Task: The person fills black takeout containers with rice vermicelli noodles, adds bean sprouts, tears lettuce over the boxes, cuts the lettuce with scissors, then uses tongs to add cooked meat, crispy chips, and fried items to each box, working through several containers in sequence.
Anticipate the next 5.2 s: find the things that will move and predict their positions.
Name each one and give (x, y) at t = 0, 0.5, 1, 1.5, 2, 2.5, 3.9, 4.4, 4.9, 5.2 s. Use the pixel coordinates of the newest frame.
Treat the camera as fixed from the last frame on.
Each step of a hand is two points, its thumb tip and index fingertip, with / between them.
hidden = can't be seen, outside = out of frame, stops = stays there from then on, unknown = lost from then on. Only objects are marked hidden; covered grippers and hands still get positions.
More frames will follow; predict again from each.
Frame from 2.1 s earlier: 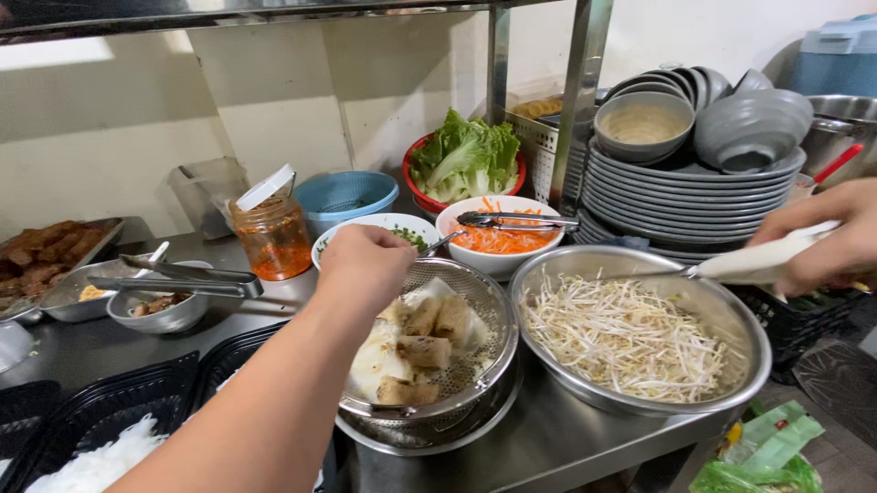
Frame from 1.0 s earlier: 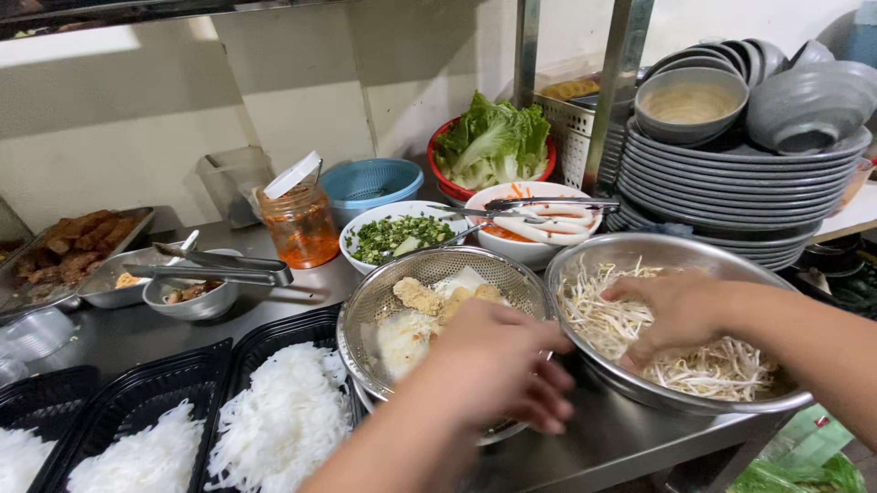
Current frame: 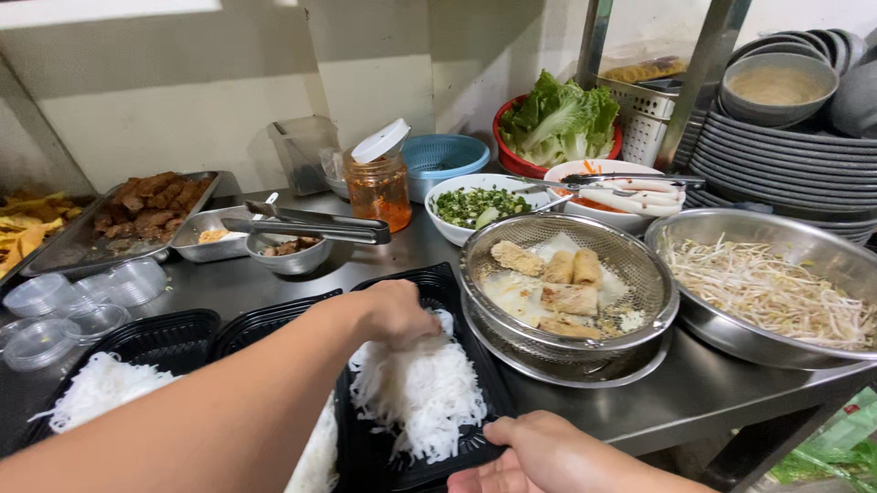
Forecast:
black takeout container: (425, 381) (428, 380) (408, 360) stops
portion of white rice noodles: (418, 386) (422, 391) (406, 365) stops
handful of bean sprouts: hidden hidden hidden (731, 300) (711, 247) (714, 280) (397, 282) (398, 289) (402, 300) (388, 302)
left hand: (430, 341)/(408, 338) (459, 345)/(418, 340) (440, 242)/(422, 248) (698, 322)/(675, 332) (666, 317)/(634, 305) (712, 292)/(687, 294) (402, 231)/(411, 252) (372, 273)/(368, 271) (309, 321)/(304, 298) (329, 337)/(339, 283)
right hand: (488, 428)/(471, 471) (501, 425)/(497, 454) (643, 345)/(647, 345) (690, 325)/(655, 270) (707, 272)/(693, 234) (712, 310)/(677, 260) (419, 297)/(395, 286) (449, 285)/(433, 270) (444, 287)/(407, 270) (515, 181)/(507, 159)

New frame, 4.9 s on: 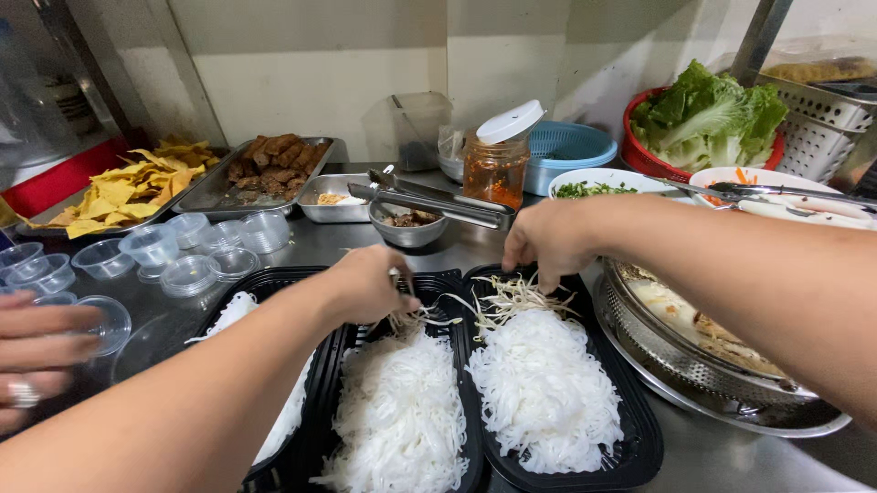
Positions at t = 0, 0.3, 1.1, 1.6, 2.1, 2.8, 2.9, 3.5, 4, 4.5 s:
handful of bean sprouts: hidden hidden outside outside outside outside outside outside (788, 73) (281, 269)
left hand: (408, 304)/(404, 281) (430, 324)/(441, 272) (875, 297)/(846, 269) outside/(858, 295) outside/(867, 287) outside/(857, 245) outside/(854, 246) outside (740, 120)/(730, 134) (278, 270)/(274, 264)
right hand: (551, 294)/(509, 269) (660, 192)/(648, 166) outside outside/(857, 333) (862, 386)/(827, 318) outside outside outside (745, 94)/(724, 92) (277, 268)/(278, 256)

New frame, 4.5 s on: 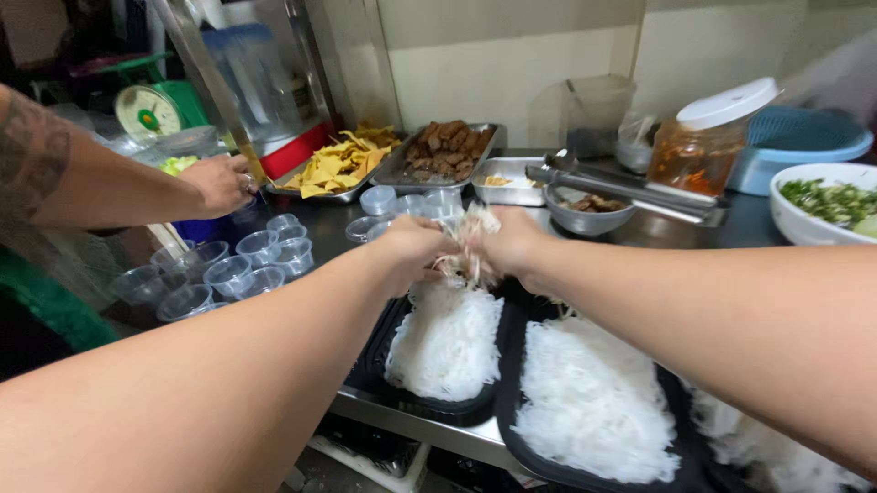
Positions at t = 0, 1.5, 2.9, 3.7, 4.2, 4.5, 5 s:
handful of bean sprouts: (469, 246) (475, 269) hidden hidden hidden hidden hidden
left hand: (464, 247)/(458, 241) (602, 291)/(617, 274) (790, 124)/(757, 142) (871, 116)/(857, 123) outside outside outside
right hand: (463, 245)/(462, 234) (704, 288)/(699, 277) outside outside outside outside outside

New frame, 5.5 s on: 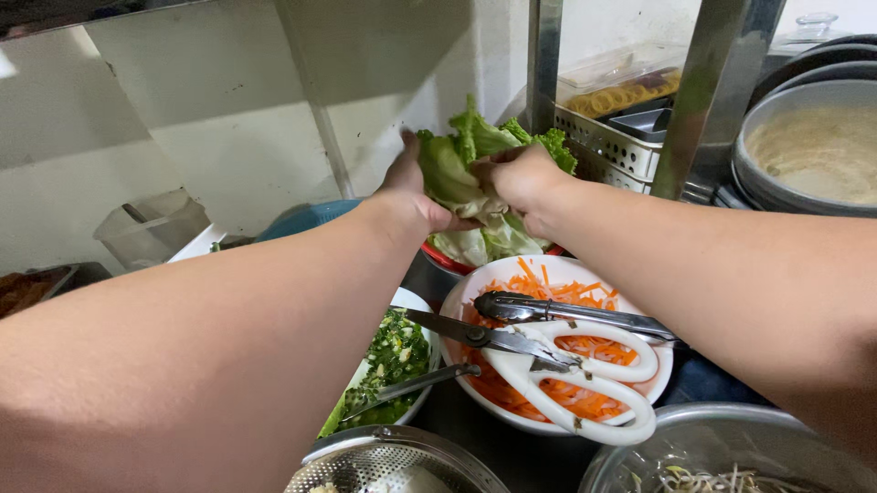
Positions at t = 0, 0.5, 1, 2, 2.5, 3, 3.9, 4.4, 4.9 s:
bunch of green lettuce leaves: (455, 175) (409, 172) (430, 225) (438, 188) (393, 171) (376, 190) outside outside (186, 363)
pale lettuce stem piece: (332, 393) (332, 393) (332, 393) (332, 393) (332, 393) (332, 393) (332, 393) (332, 393) (393, 346)
left hand: (426, 140)/(459, 163) (419, 146)/(438, 165) (416, 198)/(455, 213) (404, 192)/(414, 184) (390, 137)/(429, 150) (352, 143)/(396, 154) outside outside/(44, 467) (175, 338)/(213, 324)
right hand: (472, 166)/(469, 171) (497, 118)/(491, 139) (456, 179)/(456, 190) (487, 140)/(479, 148) (433, 201)/(425, 181) (411, 141)/(432, 125) outside outside/(44, 404) (415, 360)/(395, 335)

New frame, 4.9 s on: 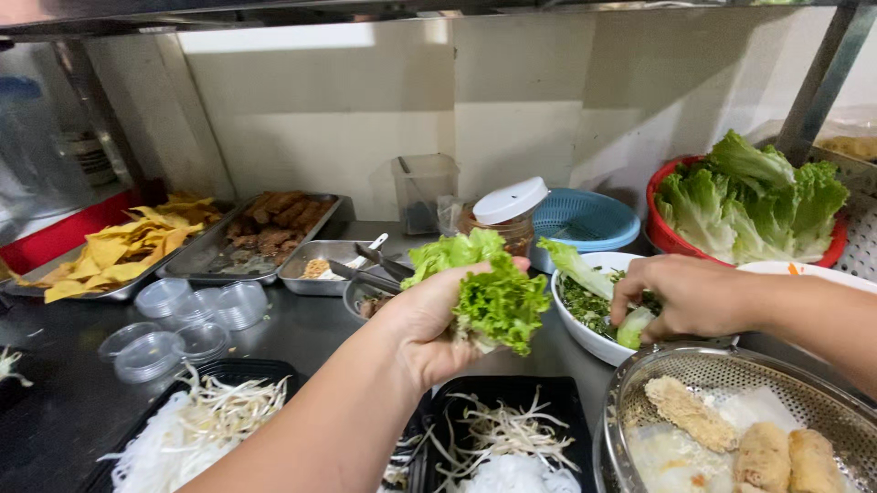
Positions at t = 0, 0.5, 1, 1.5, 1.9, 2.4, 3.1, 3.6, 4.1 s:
white-handled kitchen scissors: (857, 345) (857, 345) (857, 345) (857, 345) (857, 345) (857, 345) outside (533, 465) outside
bunch of green lettuce leaves: (482, 288) (527, 268) (475, 310) (465, 279) (423, 345) (440, 365) (441, 372) (307, 363) (260, 392)
pale lettuce stem piece: (633, 326) (638, 265) hidden hidden hidden hidden hidden hidden hidden
long loose lettuce leaf: (575, 267) (575, 267) (575, 267) (589, 203) (458, 429) hidden hidden hidden hidden
left hand: (489, 265)/(516, 262) (539, 243)/(548, 242) (498, 297)/(514, 291) (477, 257)/(495, 252) (467, 346)/(479, 333) (471, 377)/(455, 363) (473, 396)/(453, 384) (321, 403)/(288, 378) (260, 439)/(264, 334)
right hand: (642, 345)/(619, 319) (624, 243)/(625, 248) (551, 250)/(547, 258) (562, 202)/(575, 201) (461, 289)/(446, 320) (799, 299)/(793, 281) (828, 304)/(813, 284) (569, 316)/(508, 381) (281, 452)/outside

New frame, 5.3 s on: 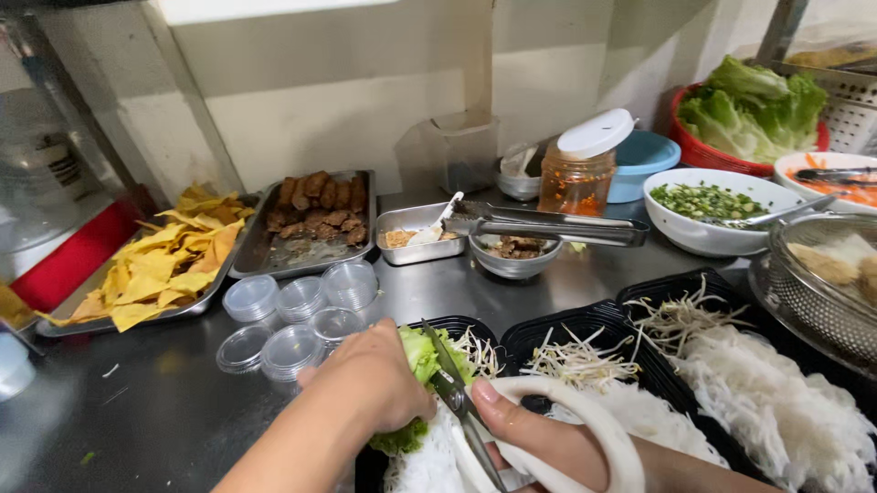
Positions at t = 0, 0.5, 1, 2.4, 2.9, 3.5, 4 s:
white-handled kitchen scissors: (493, 431) (504, 441) (506, 413) (582, 393) (529, 376) (551, 448) (551, 448)
bunch of green lettuce leaves: (418, 377) (444, 358) (401, 357) (415, 324) (445, 331) (432, 416) (432, 416)
left hand: (424, 412)/(387, 357) (408, 379)/(408, 348) (413, 368)/(429, 360) (433, 306)/(441, 311) (491, 326)/(464, 325) (421, 318)/(338, 194) outside
right hand: (482, 381)/(461, 444) (504, 396)/(485, 450) (532, 398)/(500, 428) (561, 387)/(579, 418) (536, 392)/(572, 362) (817, 383)/(748, 384) (746, 210)/(701, 232)

